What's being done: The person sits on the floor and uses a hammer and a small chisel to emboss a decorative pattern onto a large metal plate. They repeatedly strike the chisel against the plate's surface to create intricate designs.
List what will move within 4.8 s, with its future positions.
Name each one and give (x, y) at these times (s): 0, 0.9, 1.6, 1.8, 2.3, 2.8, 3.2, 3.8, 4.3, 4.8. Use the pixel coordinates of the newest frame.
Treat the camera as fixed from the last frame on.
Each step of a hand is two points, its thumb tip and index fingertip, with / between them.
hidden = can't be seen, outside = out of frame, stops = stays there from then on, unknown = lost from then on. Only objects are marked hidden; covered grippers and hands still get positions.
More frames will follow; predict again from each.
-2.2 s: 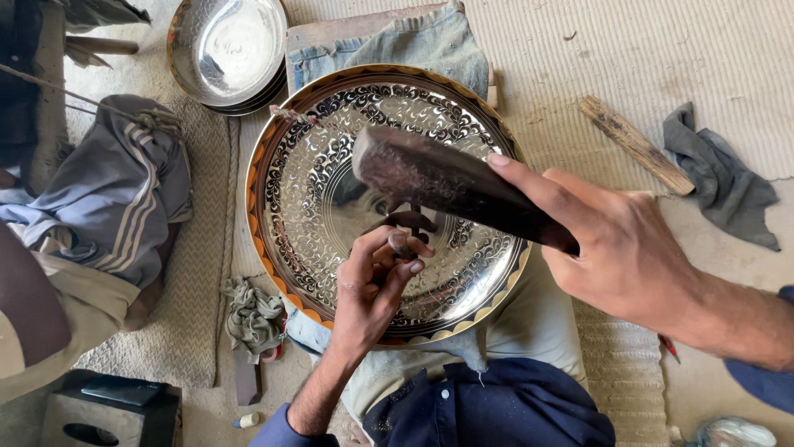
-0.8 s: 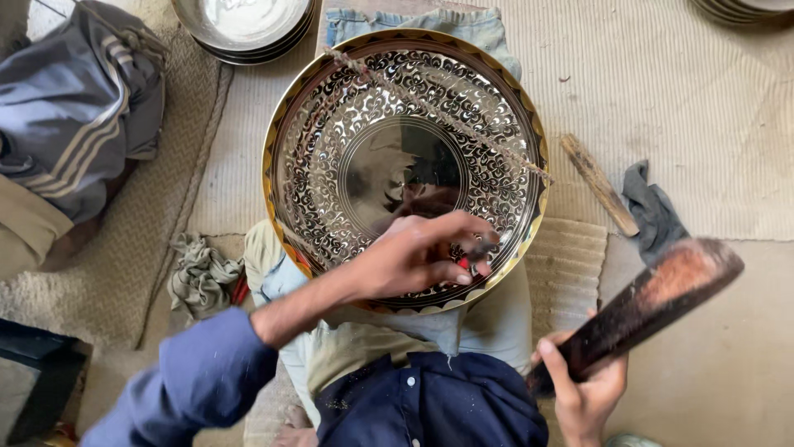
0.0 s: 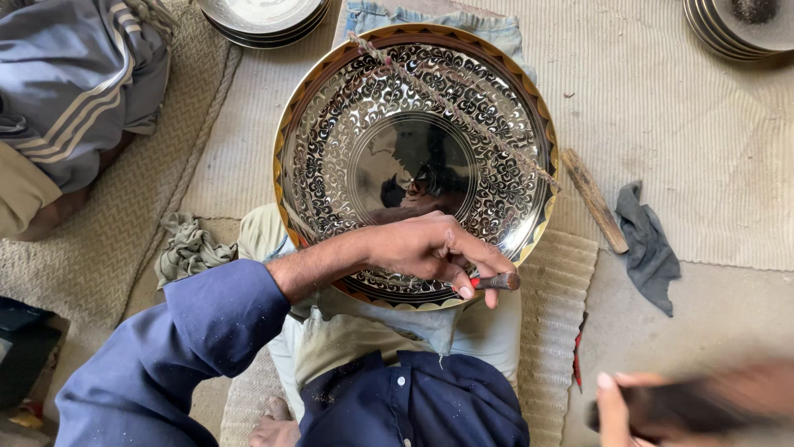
dark wooden mallet stick: (701, 405) (606, 307) (611, 298) (601, 296) (653, 283) (610, 274) (580, 201) (553, 303) (586, 275) (524, 264)
small chisel with red band: (495, 282) (498, 270) (499, 271) (499, 269) (500, 272) (426, 194) (372, 234) (371, 213) (391, 232) (397, 245)
left hand: (474, 301)/(519, 276) (482, 297)/(523, 265) (481, 291)/(518, 266) (480, 286)/(512, 269) (482, 292)/(525, 264) (437, 217)/(438, 176) (385, 242)/(374, 219) (388, 235)/(371, 202) (403, 253)/(394, 215) (404, 258)/(401, 225)
right hand: (608, 389)/(630, 383) (605, 346)/(642, 301) (616, 341)/(652, 283) (621, 332)/(646, 279) (610, 331)/(671, 268) (556, 310)/(638, 259) (525, 245)/(613, 203) (496, 301)/(510, 299) (533, 312)/(563, 308) (522, 292)/(535, 228)

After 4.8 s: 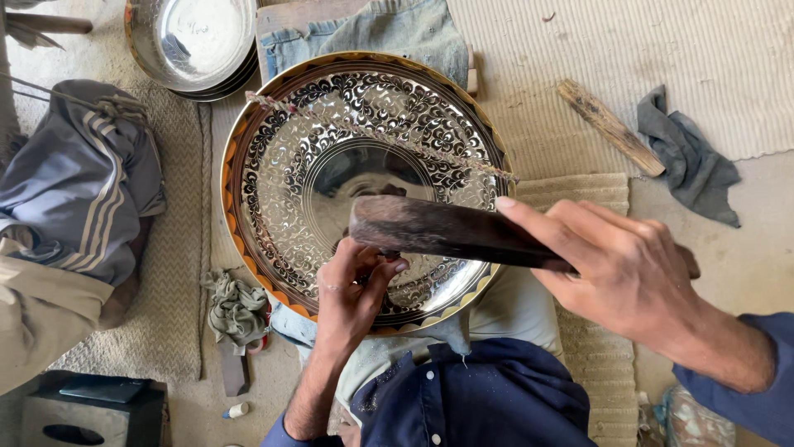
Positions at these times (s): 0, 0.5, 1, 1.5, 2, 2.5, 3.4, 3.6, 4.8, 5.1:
dark wooden mallet stick: (515, 240) (517, 226) (476, 206) (514, 228) (495, 223) (507, 228) (486, 217) (488, 216) (500, 228) (488, 221)
right hand: (526, 265)/(509, 202) (528, 222)/(470, 209) (522, 232)/(497, 172) (538, 218)/(479, 201) (544, 233)/(492, 191) (543, 214)/(484, 202) (526, 237)/(498, 183) (528, 236)/(500, 183) (543, 230)/(484, 196) (524, 234)/(493, 182)

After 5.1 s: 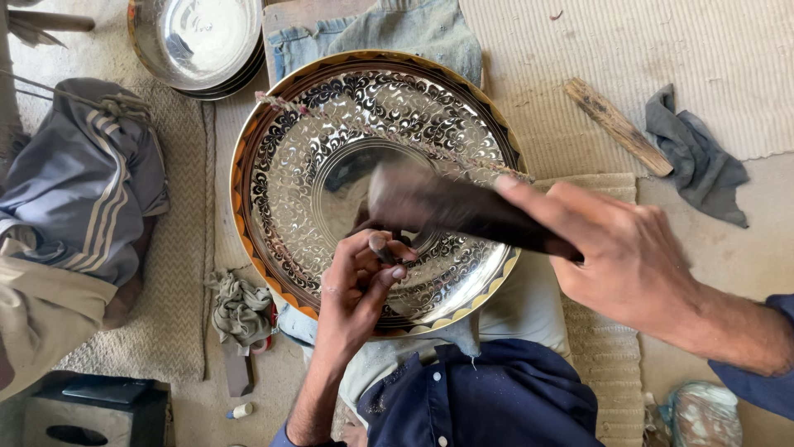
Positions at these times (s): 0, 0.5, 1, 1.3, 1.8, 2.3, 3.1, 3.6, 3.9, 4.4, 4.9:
dark wooden mallet stick: (502, 220) (550, 229) (509, 216) (556, 241) (528, 231) (532, 232) (522, 187) (527, 166) (545, 246) (505, 209) (551, 241)
small chisel with red band: (385, 252) (390, 270) (394, 265) (401, 270) (402, 267) (401, 265) (397, 262) (394, 260) (395, 265) (396, 259) (398, 266)
left hand: (395, 268)/(388, 239) (405, 286)/(387, 245) (408, 283)/(392, 244) (413, 284)/(401, 244) (416, 286)/(406, 244) (413, 286)/(406, 243) (409, 280)/(397, 244) (404, 279)/(392, 244) (407, 279)/(394, 241) stops
right hand: (539, 232)/(509, 180) (574, 219)/(489, 208) (542, 236)/(502, 178) (589, 242)/(511, 209) (564, 252)/(511, 187) (580, 251)/(507, 199) (557, 239)/(542, 151) (544, 238)/(548, 156) (559, 252)/(490, 199) (554, 249)/(515, 182) (582, 243)/(493, 209)

